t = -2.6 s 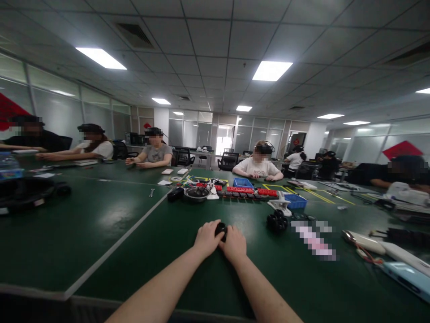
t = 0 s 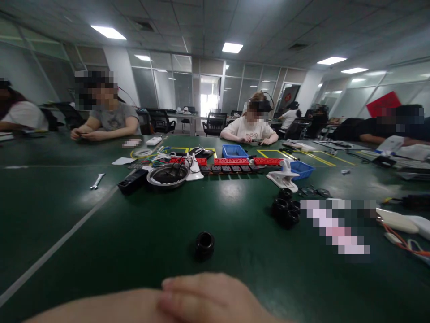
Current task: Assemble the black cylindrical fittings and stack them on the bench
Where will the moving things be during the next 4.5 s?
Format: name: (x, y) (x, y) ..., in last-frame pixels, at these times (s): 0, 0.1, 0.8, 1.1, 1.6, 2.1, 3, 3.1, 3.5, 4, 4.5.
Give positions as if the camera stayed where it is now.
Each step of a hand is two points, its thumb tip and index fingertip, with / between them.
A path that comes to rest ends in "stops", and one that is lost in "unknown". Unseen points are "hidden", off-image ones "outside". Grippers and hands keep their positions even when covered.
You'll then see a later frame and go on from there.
black cylindrical fitting: (205, 245) (205, 245) (205, 243) (203, 242) (199, 244) (177, 224) (118, 203) stops
right hand: outside/(150, 295) (207, 271)/(199, 224) (211, 262)/(204, 241) (198, 266)/(210, 241) (191, 259)/(199, 242) (210, 240)/(210, 221) (226, 214)/(225, 201) (229, 212)/(227, 201) (216, 223)/(213, 213) (215, 226)/(213, 216) (214, 229)/(211, 228)

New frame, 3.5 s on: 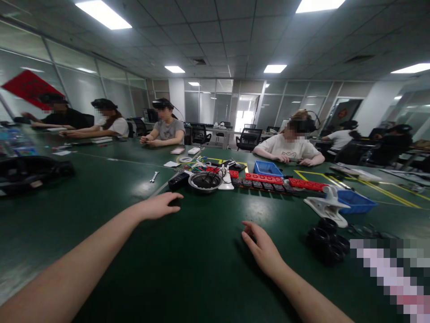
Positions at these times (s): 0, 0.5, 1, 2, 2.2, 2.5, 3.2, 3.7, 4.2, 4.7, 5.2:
black cylindrical fitting: hidden hidden hidden hidden hidden hidden (254, 206) (221, 255) (224, 258) (223, 247) (222, 254)
left hand: (178, 207)/(182, 197) (175, 186)/(174, 179) (173, 192)/(174, 183) (187, 194)/(189, 183) (213, 225)/(217, 203) (218, 240)/(221, 219) (217, 235)/(219, 213) (213, 257)/(227, 232) (221, 271)/(229, 250) (218, 256)/(229, 240) (217, 265)/(231, 250)
right hand: (243, 232)/(242, 223) (243, 235)/(241, 225) (241, 238)/(238, 236) (244, 233)/(242, 237) (259, 225)/(252, 242) (315, 199)/(331, 190) (257, 212)/(255, 204) (231, 286)/(221, 241) (229, 279)/(224, 259) (218, 270)/(226, 246) (229, 275)/(229, 259)

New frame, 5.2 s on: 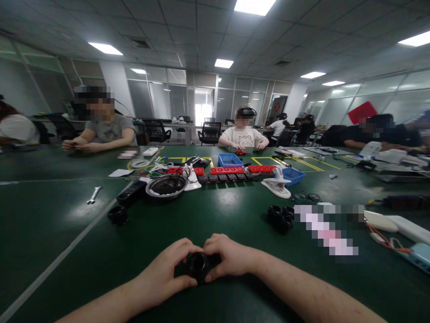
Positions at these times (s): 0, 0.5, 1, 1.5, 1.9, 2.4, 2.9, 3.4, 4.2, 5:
black cylindrical fitting: (197, 266) (198, 259) (197, 261) (198, 262) (196, 256) (196, 261) (197, 258) (199, 266) (199, 261) (199, 263)
left hand: (192, 281)/(205, 258) (196, 269)/(203, 250) (194, 276)/(202, 256) (192, 280)/(203, 254) (194, 272)/(196, 251) (198, 276)/(203, 252) (194, 273)/(199, 250) (196, 288)/(205, 258) (201, 278)/(204, 253) (202, 283)/(205, 254)
right hand: (207, 284)/(205, 266) (194, 288)/(202, 256) (198, 285)/(208, 264) (206, 284)/(203, 262) (192, 283)/(206, 259) (206, 281)/(197, 260) (191, 292)/(202, 257) (205, 288)/(202, 266) (204, 285)/(202, 263) (205, 284)/(199, 265)

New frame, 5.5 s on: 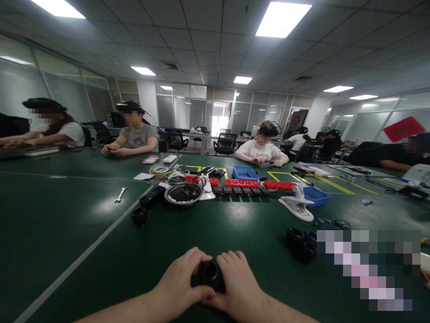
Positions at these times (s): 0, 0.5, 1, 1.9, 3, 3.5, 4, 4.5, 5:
left hand: (211, 293)/(211, 267) (213, 301)/(216, 271) (211, 293)/(214, 268) (212, 290)/(210, 266) (211, 291)/(218, 265) (209, 289)/(211, 269) (212, 295)/(219, 270) (208, 288)/(215, 267) (213, 299)/(215, 274)
right hand: (203, 300)/(214, 274) (215, 308)/(220, 281) (208, 309)/(212, 273) (202, 304)/(213, 271) (214, 304)/(212, 273) (208, 299)/(217, 273) (217, 301)/(218, 278) (208, 307)/(211, 268) (213, 308)/(219, 278)

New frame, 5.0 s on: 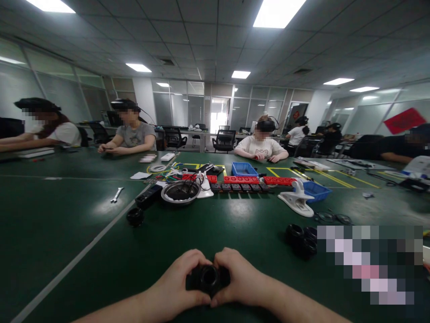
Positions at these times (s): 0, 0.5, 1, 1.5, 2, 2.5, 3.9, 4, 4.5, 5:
left hand: (210, 301)/(212, 275) (207, 291)/(213, 268) (208, 288)/(209, 267) (206, 288)/(217, 263) (205, 288)/(211, 268) (207, 290)/(214, 267) (207, 291)/(213, 268) (206, 295)/(215, 269) (210, 293)/(211, 271) (209, 291)/(217, 266)
right hand: (211, 310)/(217, 278) (210, 306)/(211, 274) (205, 298)/(217, 276) (215, 297)/(214, 273) (203, 305)/(213, 271) (212, 298)/(216, 274) (208, 306)/(211, 273) (214, 307)/(213, 278) (201, 308)/(216, 277) (218, 301)/(213, 275)

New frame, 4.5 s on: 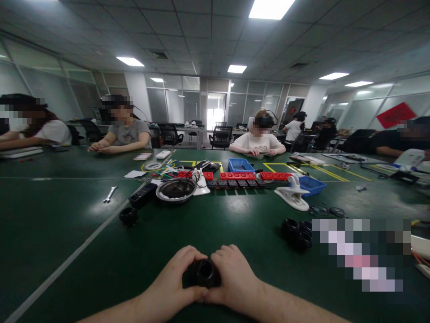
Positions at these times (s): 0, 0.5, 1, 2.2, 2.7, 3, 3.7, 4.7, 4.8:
left hand: (205, 291)/(207, 269) (204, 289)/(212, 264) (201, 284)/(203, 264) (203, 283)/(213, 258) (203, 288)/(208, 267) (201, 287)/(207, 260) (201, 293)/(209, 264) (201, 297)/(212, 264) (202, 300)/(212, 267)
right hand: (197, 306)/(212, 274) (214, 298)/(209, 272) (199, 299)/(215, 276) (208, 299)/(205, 267) (202, 300)/(212, 271) (196, 310)/(203, 267) (197, 310)/(208, 271) (209, 303)/(204, 278) (212, 300)/(208, 278)

